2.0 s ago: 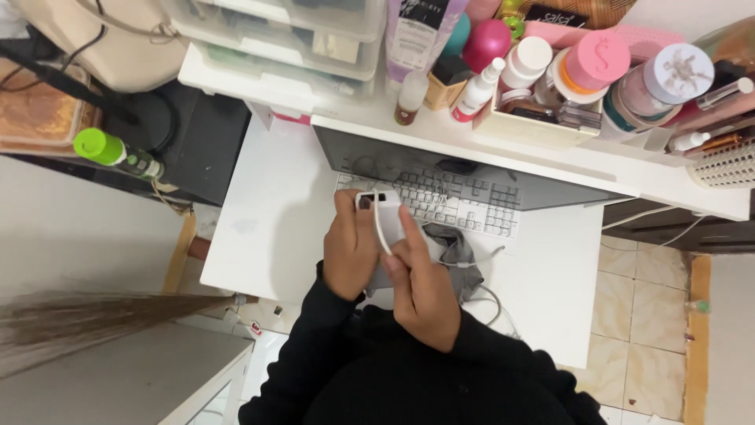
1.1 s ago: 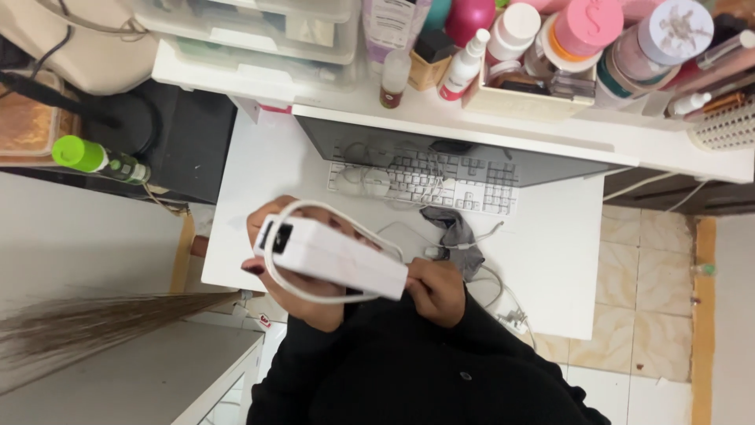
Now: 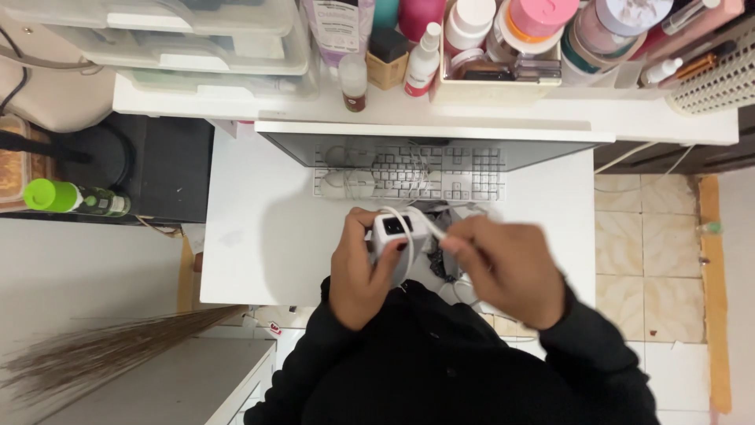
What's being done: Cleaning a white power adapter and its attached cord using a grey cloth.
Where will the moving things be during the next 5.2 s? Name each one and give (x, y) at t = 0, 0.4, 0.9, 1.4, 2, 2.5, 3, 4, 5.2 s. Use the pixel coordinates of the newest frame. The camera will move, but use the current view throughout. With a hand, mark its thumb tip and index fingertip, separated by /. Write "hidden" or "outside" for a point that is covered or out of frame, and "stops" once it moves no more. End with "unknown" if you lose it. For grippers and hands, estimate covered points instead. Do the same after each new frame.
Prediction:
white power adapter with attached cord: (399, 236) (364, 228) (302, 259) (346, 296) (400, 268) (331, 237) (332, 232) (330, 234) (474, 204)
left hand: (400, 237)/(385, 220) (351, 209)/(349, 201) (262, 255)/(247, 235) (341, 299)/(328, 264) (413, 282)/(393, 249) (313, 238)/(311, 222) (279, 247)/(282, 218) (276, 264)/(276, 239) (479, 220)/(469, 186)
right hand: (446, 244)/(454, 243) (401, 270)/(390, 246) (383, 283)/(384, 285) (395, 268)/(417, 248) (424, 226)/(451, 219) (394, 272)/(368, 250) (386, 256)/(386, 245) (383, 239)/(386, 234) (465, 242)/(466, 236)

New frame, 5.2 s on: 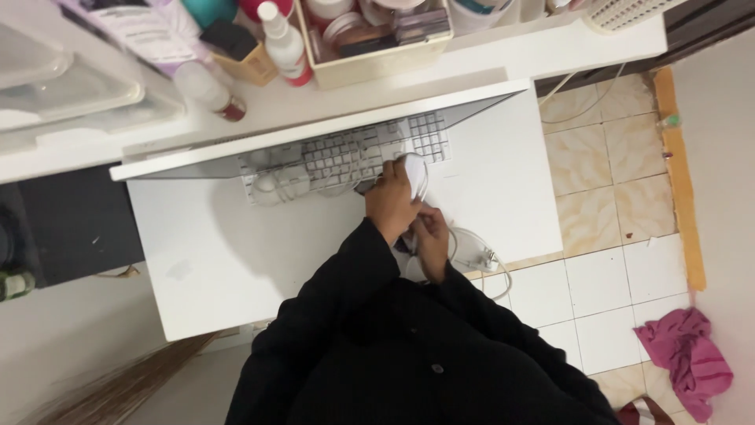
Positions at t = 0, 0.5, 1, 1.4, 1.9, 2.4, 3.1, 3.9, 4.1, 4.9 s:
white power adapter with attached cord: (413, 177) (433, 183) (429, 177) (416, 161) (420, 153) (418, 152) (410, 160) (397, 155) (395, 165) (391, 182)
left hand: (418, 196)/(400, 162) (422, 201)/(431, 173) (419, 186)/(438, 169) (403, 173)/(414, 151) (403, 169)/(416, 146) (399, 166)/(415, 143) (383, 170)/(397, 150) (337, 229)/(339, 209) (346, 239)/(355, 223) (365, 202)/(363, 180)
right hand: (415, 217)/(415, 210) (419, 198)/(417, 185) (409, 186)/(400, 177) (406, 178)/(403, 175) (416, 172)/(432, 157) (419, 177)/(432, 164) (427, 175)/(442, 164) (417, 164)/(432, 145) (416, 183)/(431, 166) (420, 179)/(419, 174)

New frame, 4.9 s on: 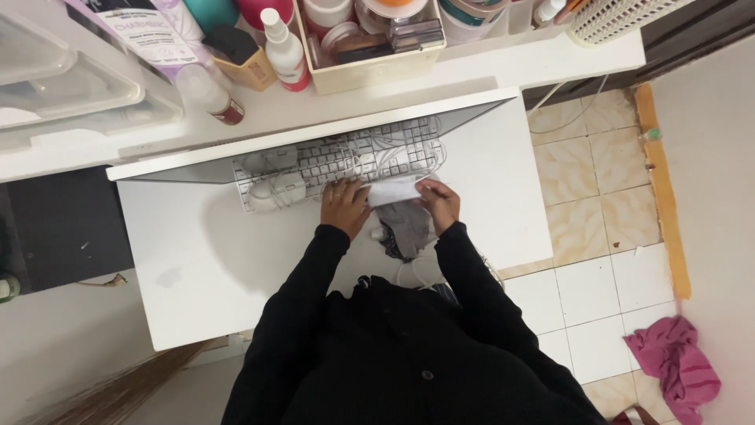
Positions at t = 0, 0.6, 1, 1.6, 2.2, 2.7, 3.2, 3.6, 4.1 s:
white power adapter with attached cord: (394, 190) (405, 174) (408, 170) (406, 159) (409, 164) (406, 159) (404, 160) (400, 166) (391, 169)
left hand: (369, 210)/(366, 188) (382, 193)/(380, 171) (382, 192)/(377, 171) (379, 192)/(373, 172) (384, 188)/(374, 164) (384, 187)/(373, 162) (380, 188)/(374, 167) (294, 208)/(245, 203) (278, 220)/(253, 210)
right hand: (422, 187)/(421, 182) (434, 169)/(443, 166) (438, 153)/(439, 147) (452, 141)/(450, 134) (430, 183)/(425, 183) (448, 152)/(441, 151) (447, 145)/(443, 140) (441, 152)/(437, 148) (437, 183)/(440, 180)

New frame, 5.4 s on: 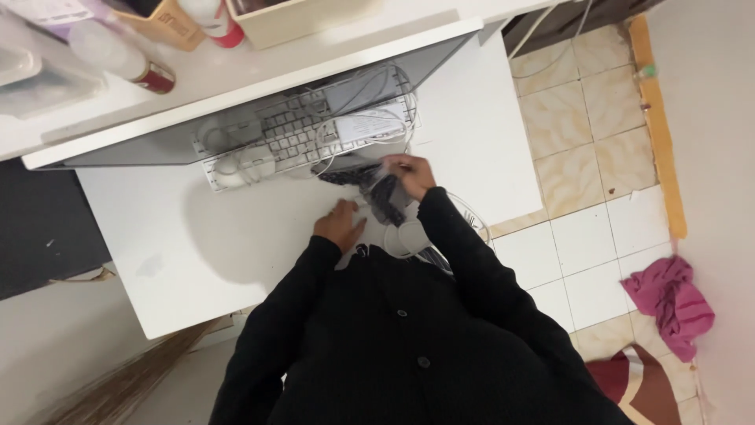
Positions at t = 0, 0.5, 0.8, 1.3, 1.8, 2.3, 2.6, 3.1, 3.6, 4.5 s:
grey cloth: (377, 187) (377, 197) (370, 219) (344, 275) (363, 193) (316, 198) (378, 213) (343, 182) (446, 246) (417, 245)
white power cord with plug: (407, 234) (395, 224) (355, 206) (316, 252) (333, 259) (352, 234) (348, 235) (354, 233) (346, 227) (364, 251)
left hand: (363, 222)/(354, 210) (360, 207)/(355, 199) (352, 210)/(349, 196) (284, 282)/(277, 266) (309, 295)/(294, 274) (336, 244)/(319, 230) (325, 238)/(317, 225) (327, 233)/(325, 220) (313, 232)/(320, 217) (350, 268)/(331, 241)
right hand: (389, 165)/(384, 160) (376, 214)/(378, 190) (359, 216)/(359, 203) (336, 253)/(315, 232) (406, 158)/(378, 163) (353, 252)/(357, 223) (429, 162)/(401, 192) (356, 156)/(330, 129) (446, 210)/(471, 246) (438, 259)/(394, 245)

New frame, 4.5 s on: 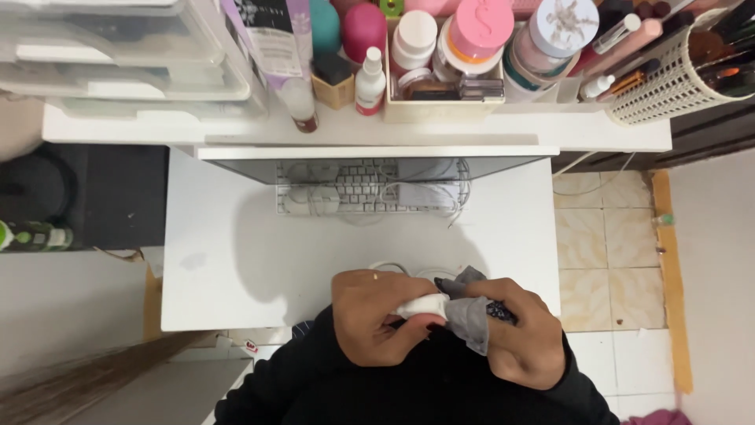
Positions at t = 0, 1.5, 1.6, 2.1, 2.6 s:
grey cloth: (472, 314) (446, 271) (451, 268) (451, 274) (452, 255)
white power cord with plug: (422, 308) (422, 252) (420, 254) (422, 261) (409, 265)
left hand: (448, 319)/(433, 294) (411, 274)/(416, 225) (412, 278)/(416, 231) (417, 283)/(420, 242) (420, 272)/(408, 254)
right hand: (494, 331)/(464, 309) (452, 286)/(444, 270) (451, 284)/(436, 264) (455, 282)/(440, 263) (457, 272)/(447, 255)

